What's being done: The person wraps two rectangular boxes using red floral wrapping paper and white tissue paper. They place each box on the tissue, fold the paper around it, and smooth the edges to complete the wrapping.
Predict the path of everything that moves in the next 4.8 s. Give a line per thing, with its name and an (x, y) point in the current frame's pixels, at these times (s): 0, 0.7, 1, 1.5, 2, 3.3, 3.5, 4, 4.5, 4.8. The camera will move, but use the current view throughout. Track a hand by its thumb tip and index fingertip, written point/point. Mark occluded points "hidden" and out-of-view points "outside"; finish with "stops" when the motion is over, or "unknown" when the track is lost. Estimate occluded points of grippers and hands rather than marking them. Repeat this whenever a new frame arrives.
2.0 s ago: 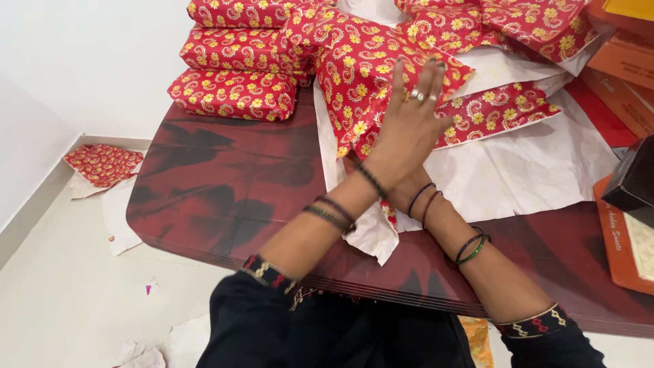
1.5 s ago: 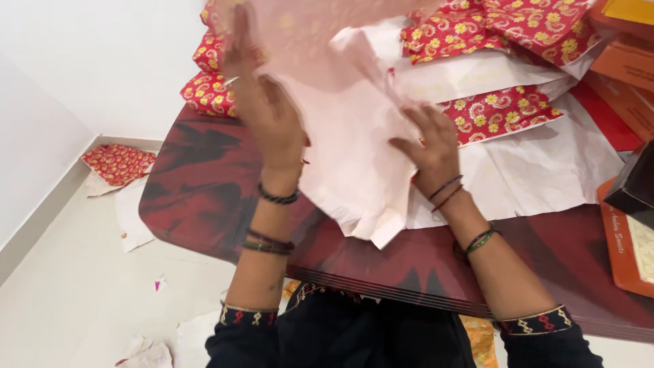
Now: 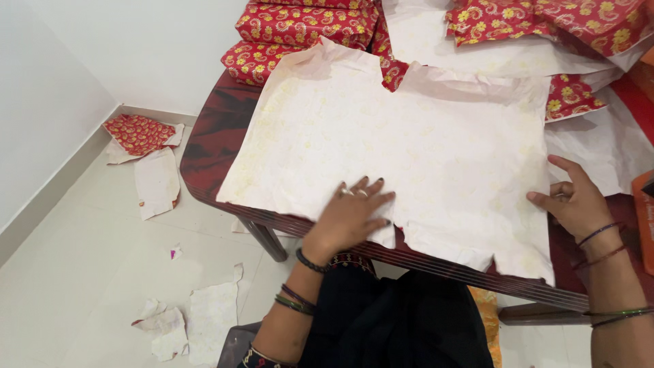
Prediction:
red floral wrapping paper sheet with white back: (399, 158) (436, 179) (442, 180) (452, 190) (451, 190) (459, 204) (463, 207) stops
left hand: (390, 220)/(395, 191) (428, 271)/(451, 252) (375, 169)/(381, 170) (365, 135)/(360, 113) (355, 116)/(342, 90) (373, 127)/(367, 102) (372, 122)/(356, 94) (367, 117)/(351, 93) (372, 127)/(366, 109) (380, 129)/(372, 103)
right hand: (529, 198)/(550, 162) (491, 179)/(496, 146) (393, 158)/(389, 134) (370, 158)/(373, 127) (370, 156)/(374, 125) (381, 170)/(396, 135) (381, 170)/(398, 135) (391, 167)/(401, 138) (444, 152)/(458, 123) (444, 155)/(458, 127)

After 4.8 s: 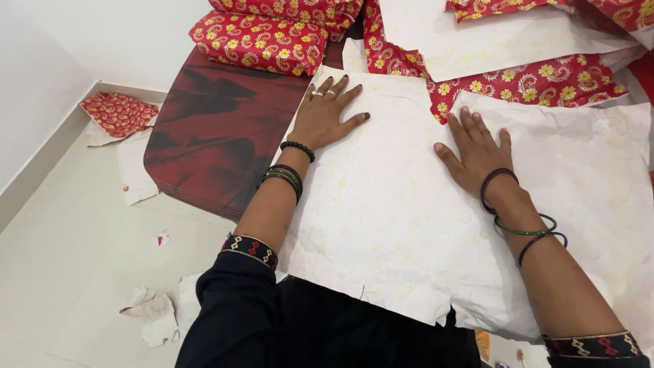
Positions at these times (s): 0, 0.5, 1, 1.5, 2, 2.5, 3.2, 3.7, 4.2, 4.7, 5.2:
red floral wrapping paper sheet with white back: (455, 208) (455, 212) (450, 213) (448, 208) (449, 214) (462, 212) (453, 214) (446, 204) (439, 211) (424, 230) (424, 230)
yellow lock set box: hidden hidden hidden hidden hidden hidden outside outside (542, 82) (416, 137) (371, 163)
left hand: (366, 118)/(358, 87) (373, 129)/(369, 113) (410, 171)/(409, 133) (425, 194)/(433, 163) (426, 193)/(434, 162) (426, 190)/(436, 161) (424, 192)/(435, 161) (422, 191)/(432, 161) (422, 189)/(430, 160) (351, 146)/(356, 122) (278, 178)/(265, 154)

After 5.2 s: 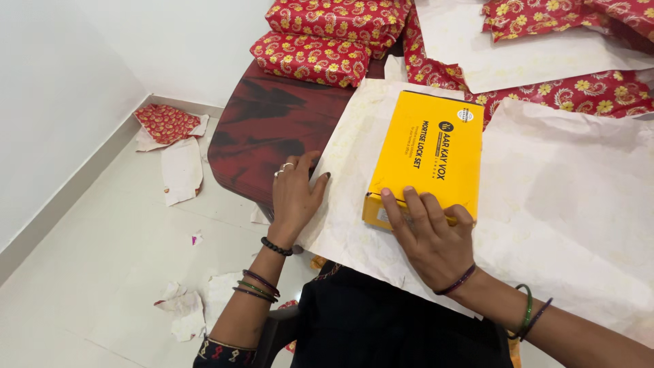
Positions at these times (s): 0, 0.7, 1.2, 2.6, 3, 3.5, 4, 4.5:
red floral wrapping paper sheet with white back: (485, 215) (485, 215) (485, 215) (485, 205) (503, 210) (523, 213) (512, 217) (509, 214)
yellow lock set box: (429, 155) (419, 156) (422, 159) (450, 166) (449, 167) (460, 167) stops
left hand: (327, 175)/(316, 154) (325, 178)/(310, 161) (352, 160)/(341, 145) (328, 163)/(314, 163) (368, 139)/(353, 136) (433, 151)/(420, 143) (396, 114)/(402, 93) (424, 112)/(431, 91)
right hand: (405, 218)/(391, 193) (398, 230)/(396, 198) (427, 239)/(466, 181) (449, 250)/(485, 201) (450, 247)/(485, 198) (451, 247)/(490, 197) (450, 248)/(486, 198) (448, 248)/(485, 197)

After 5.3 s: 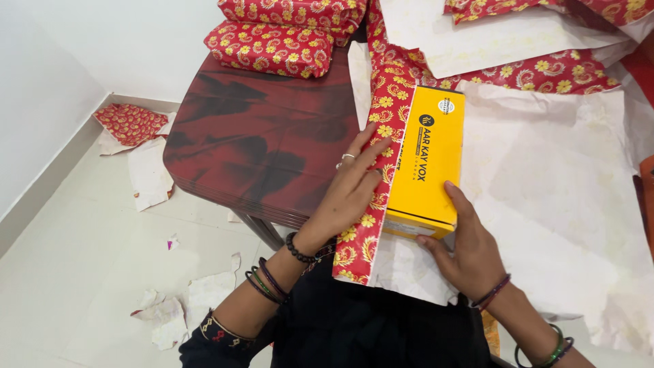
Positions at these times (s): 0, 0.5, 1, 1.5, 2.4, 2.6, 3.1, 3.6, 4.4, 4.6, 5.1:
red floral wrapping paper sheet with white back: (475, 199) (473, 198) (471, 196) (474, 194) (480, 191) (475, 193) (486, 191) (490, 172) (413, 173) (429, 177) (474, 173)
left hand: (378, 171)/(388, 141) (384, 180)/(393, 148) (389, 183)/(394, 151) (387, 196)/(395, 153) (372, 194)/(393, 155) (371, 195)/(392, 155) (369, 195)/(389, 156) (370, 193)/(387, 155) (379, 197)/(386, 158) (382, 195)/(390, 153) (375, 196)/(393, 157)
right hand: (423, 238)/(452, 183) (431, 238)/(460, 183) (429, 236)/(460, 184) (428, 235)/(462, 182) (588, 213)/(611, 195) (607, 223)/(629, 209) outside (639, 136)/(632, 134) (406, 123)/(389, 111) (476, 101)/(467, 86) (450, 104)/(452, 82)

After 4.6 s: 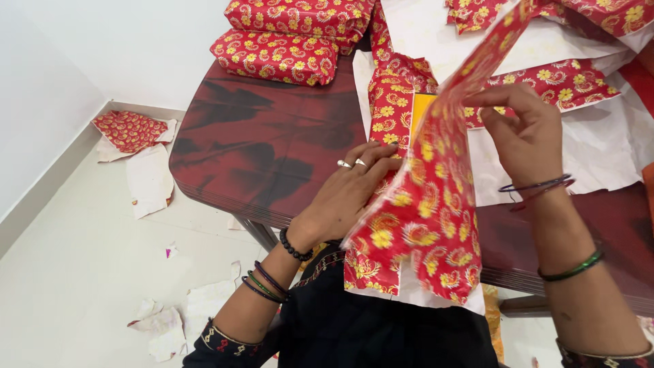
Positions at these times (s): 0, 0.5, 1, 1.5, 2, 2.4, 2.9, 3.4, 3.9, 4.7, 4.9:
red floral wrapping paper sheet with white back: (434, 184) (476, 181) (407, 183) (408, 184) (405, 185) (402, 190) (406, 194) (409, 191) (411, 189) (412, 182) (412, 183)
left hand: (388, 201)/(396, 161) (382, 203)/(399, 164) (385, 218)/(387, 177) (393, 215)/(392, 167) (413, 274)/(419, 250) (454, 339)/(453, 325) (431, 162)/(417, 126) (395, 98)/(388, 82) (376, 104)/(371, 84) (372, 125)/(362, 104) (372, 126)/(363, 106)
right hand: (478, 113)/(470, 98) (451, 116)/(452, 95) (416, 114)/(428, 84) (395, 124)/(401, 98) (387, 124)/(398, 95) (362, 143)/(371, 102) (375, 167)/(367, 107) (383, 137)/(386, 100) (382, 128)/(384, 100) (453, 140)/(446, 116) (475, 160)/(458, 135)

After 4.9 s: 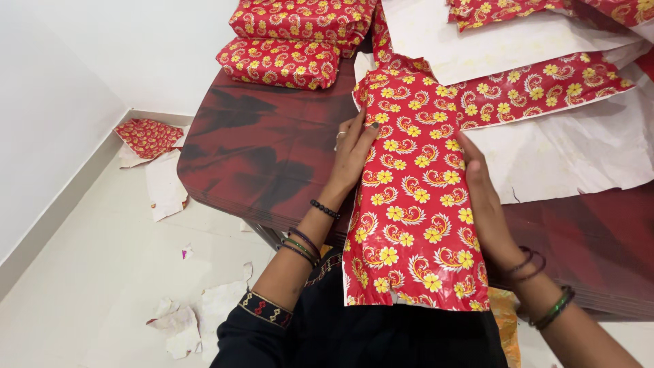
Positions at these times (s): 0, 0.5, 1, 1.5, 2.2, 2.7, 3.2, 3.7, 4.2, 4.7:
red floral wrapping paper sheet with white back: (414, 184) (417, 196) (421, 194) (425, 175) (419, 169) stops
left hand: (373, 127)/(365, 107) (359, 169)/(363, 148) (361, 181)/(361, 174) (374, 234)/(367, 158) (387, 223)/(364, 155) (382, 242)/(366, 155) (372, 219)/(366, 155) (375, 220)/(363, 156) (384, 222)/(363, 155) (390, 224)/(361, 154)
right hand: (474, 161)/(459, 134) (483, 185)/(472, 155) (487, 207)/(474, 197) (494, 223)/(475, 188) (445, 233)/(470, 192) (444, 235)/(471, 192) (458, 232)/(469, 193) (453, 227)/(467, 194) (432, 224)/(467, 190) (433, 225)/(452, 209)

